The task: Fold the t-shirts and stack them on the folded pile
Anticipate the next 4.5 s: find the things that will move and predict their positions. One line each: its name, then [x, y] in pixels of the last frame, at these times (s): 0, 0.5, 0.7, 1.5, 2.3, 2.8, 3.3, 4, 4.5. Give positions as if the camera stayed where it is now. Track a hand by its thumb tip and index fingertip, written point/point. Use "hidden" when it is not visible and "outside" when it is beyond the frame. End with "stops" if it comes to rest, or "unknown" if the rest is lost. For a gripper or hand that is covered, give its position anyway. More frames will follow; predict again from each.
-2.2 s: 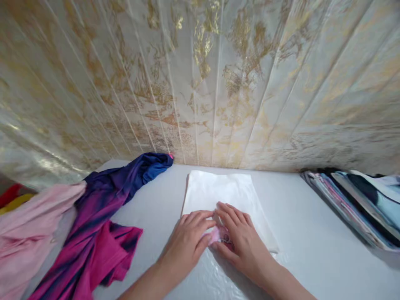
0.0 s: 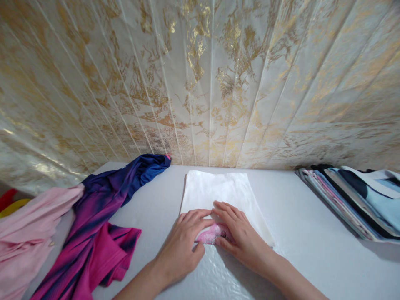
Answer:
left hand: [197, 243]/[218, 225] [198, 240]/[217, 225] [193, 243]/[215, 225] [189, 244]/[213, 224] [193, 235]/[199, 239] stops
right hand: [218, 237]/[211, 215] [218, 237]/[211, 214] [218, 237]/[212, 214] [218, 240]/[208, 214] [209, 236]/[201, 218] [204, 239]/[199, 219] [202, 237]/[198, 218] [201, 235]/[198, 218] [203, 240]/[197, 217]

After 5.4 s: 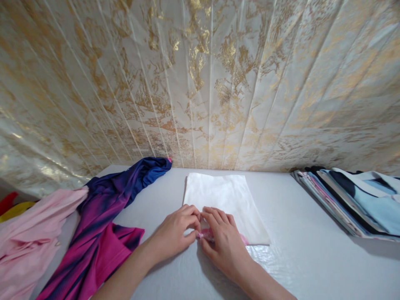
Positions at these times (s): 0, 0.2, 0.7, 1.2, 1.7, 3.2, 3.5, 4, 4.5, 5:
left hand: [195, 232]/[199, 237] [195, 231]/[200, 236] [195, 231]/[199, 236] [196, 231]/[200, 236] [196, 230]/[199, 236] [196, 241]/[207, 237] [209, 237]/[215, 238] [213, 235]/[219, 236] [219, 235]/[220, 236] [217, 234]/[220, 236]
right hand: [203, 235]/[198, 217] [202, 233]/[198, 218] [204, 236]/[198, 217] [202, 235]/[198, 217] [204, 235]/[200, 235] [232, 233]/[222, 234] [229, 239]/[223, 241] [227, 240]/[224, 238] [231, 232]/[224, 237] [244, 250]/[223, 245]

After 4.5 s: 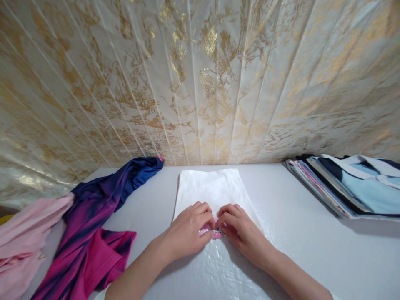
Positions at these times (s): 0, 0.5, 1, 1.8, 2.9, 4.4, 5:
left hand: [213, 230]/[213, 231] [211, 230]/[214, 231] [209, 240]/[214, 234] [210, 225]/[215, 226] [211, 225]/[215, 225] [208, 222]/[212, 225] [212, 225]/[214, 225]
right hand: [225, 226]/[218, 232] [237, 243]/[216, 240] [226, 231]/[221, 231] [237, 242]/[214, 228] [233, 241]/[211, 233] [235, 244]/[209, 234] [243, 238]/[216, 225]

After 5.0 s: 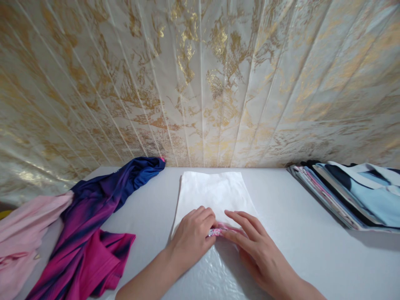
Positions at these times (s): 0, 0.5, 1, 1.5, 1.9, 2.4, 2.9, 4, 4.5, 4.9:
left hand: [214, 231]/[217, 231] [214, 229]/[217, 231] [214, 229]/[217, 231] [212, 227]/[216, 232] [212, 228]/[216, 232] [211, 227]/[216, 231] [213, 229]/[216, 232] [220, 230]/[227, 229] [221, 226]/[227, 230] [223, 226]/[228, 229]
right hand: [247, 246]/[219, 231] [245, 249]/[219, 235] [245, 247]/[219, 235] [241, 251]/[215, 237] [242, 251]/[214, 234] [243, 253]/[214, 235] [243, 251]/[214, 236] [243, 228]/[231, 217] [246, 235]/[227, 230] [244, 235]/[226, 236]

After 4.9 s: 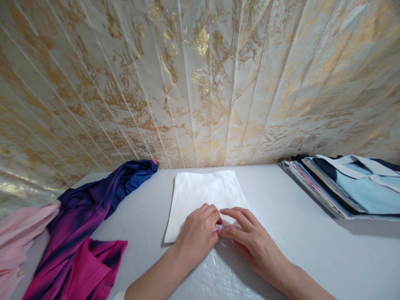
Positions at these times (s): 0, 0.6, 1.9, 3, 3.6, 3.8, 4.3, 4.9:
right hand: [237, 233]/[218, 235] [241, 234]/[221, 232] [241, 235]/[222, 235] [245, 237]/[226, 235] [249, 236]/[228, 230] [247, 236]/[227, 230] [246, 238]/[227, 236] [247, 237]/[227, 230]

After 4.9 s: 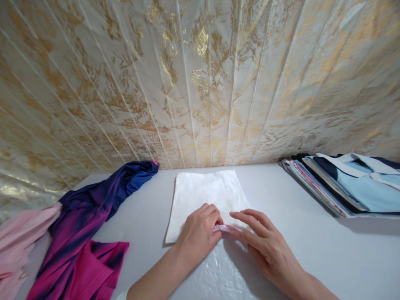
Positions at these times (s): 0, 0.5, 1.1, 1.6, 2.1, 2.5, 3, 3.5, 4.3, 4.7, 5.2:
left hand: [215, 228]/[221, 230] [215, 227]/[221, 229] [215, 228]/[222, 229] [217, 227]/[224, 227] [231, 224]/[229, 226] [229, 222]/[229, 225] [228, 222]/[229, 225] [229, 222]/[229, 226] [230, 221]/[229, 225] [228, 221]/[228, 225] [229, 237]/[231, 230]
right hand: [249, 237]/[229, 230] [250, 238]/[230, 236] [254, 239]/[233, 234] [246, 227]/[235, 213] [240, 220]/[234, 217] [246, 220]/[231, 225] [244, 219]/[233, 224] [244, 219]/[233, 223] [246, 221]/[233, 229] [247, 220]/[234, 226] [235, 223]/[234, 228]

